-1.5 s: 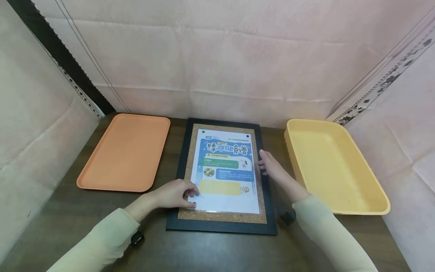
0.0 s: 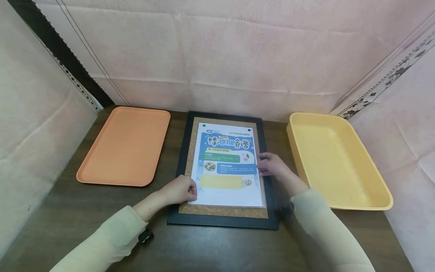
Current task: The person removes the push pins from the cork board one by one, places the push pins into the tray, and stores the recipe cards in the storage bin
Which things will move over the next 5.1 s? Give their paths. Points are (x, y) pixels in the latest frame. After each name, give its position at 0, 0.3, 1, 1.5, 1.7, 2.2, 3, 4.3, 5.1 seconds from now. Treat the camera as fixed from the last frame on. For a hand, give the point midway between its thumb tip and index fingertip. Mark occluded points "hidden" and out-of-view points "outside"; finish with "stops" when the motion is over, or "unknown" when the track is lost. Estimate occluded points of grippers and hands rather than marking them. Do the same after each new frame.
purple push pin: hidden hidden hidden (189, 179) (184, 171) (165, 152) hidden hidden hidden
left hand: (195, 198) (196, 199) (194, 198) (187, 179) (182, 171) (163, 153) (145, 146) (146, 140) (189, 118)

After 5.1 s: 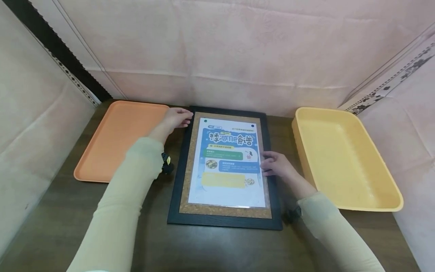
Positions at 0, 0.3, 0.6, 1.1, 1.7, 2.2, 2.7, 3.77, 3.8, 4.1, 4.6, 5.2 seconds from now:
green push pin: (205, 120) (205, 120) hidden hidden hidden (201, 120) hidden hidden hidden hidden (149, 138) (149, 137)
left hand: (190, 113) (199, 114) (205, 117) (204, 121) (204, 121) (200, 115) (188, 112) (149, 129) (149, 129) (149, 134) (149, 136) (155, 119)

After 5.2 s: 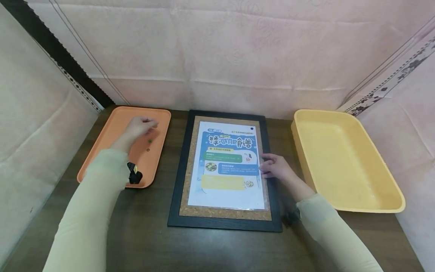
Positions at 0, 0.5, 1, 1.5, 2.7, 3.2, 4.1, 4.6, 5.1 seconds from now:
dark blue push pin: (251, 128) (251, 128) (251, 128) (251, 128) hidden hidden hidden hidden (237, 125)
left hand: (156, 123) (191, 111) (220, 110) (245, 117) (251, 128) (250, 126) (250, 128) (242, 125) (236, 123)

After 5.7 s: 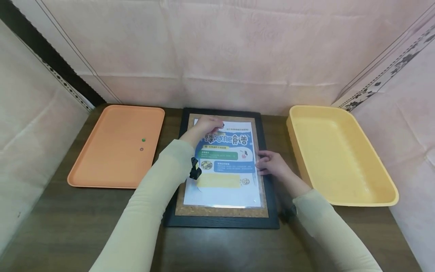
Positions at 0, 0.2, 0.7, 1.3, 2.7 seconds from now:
dark blue push pin: (223, 125) (221, 126) (214, 128) (197, 132) (163, 141)
left hand: (222, 122) (219, 123) (211, 126) (196, 131) (161, 142)

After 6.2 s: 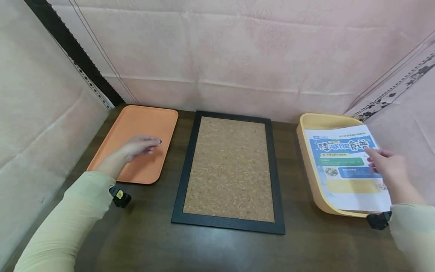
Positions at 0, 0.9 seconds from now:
dark blue push pin: (160, 142) (150, 154)
stack of printed recipe cards: (347, 167) (355, 168)
left hand: (158, 141) (149, 153)
right hand: (370, 152) (328, 148)

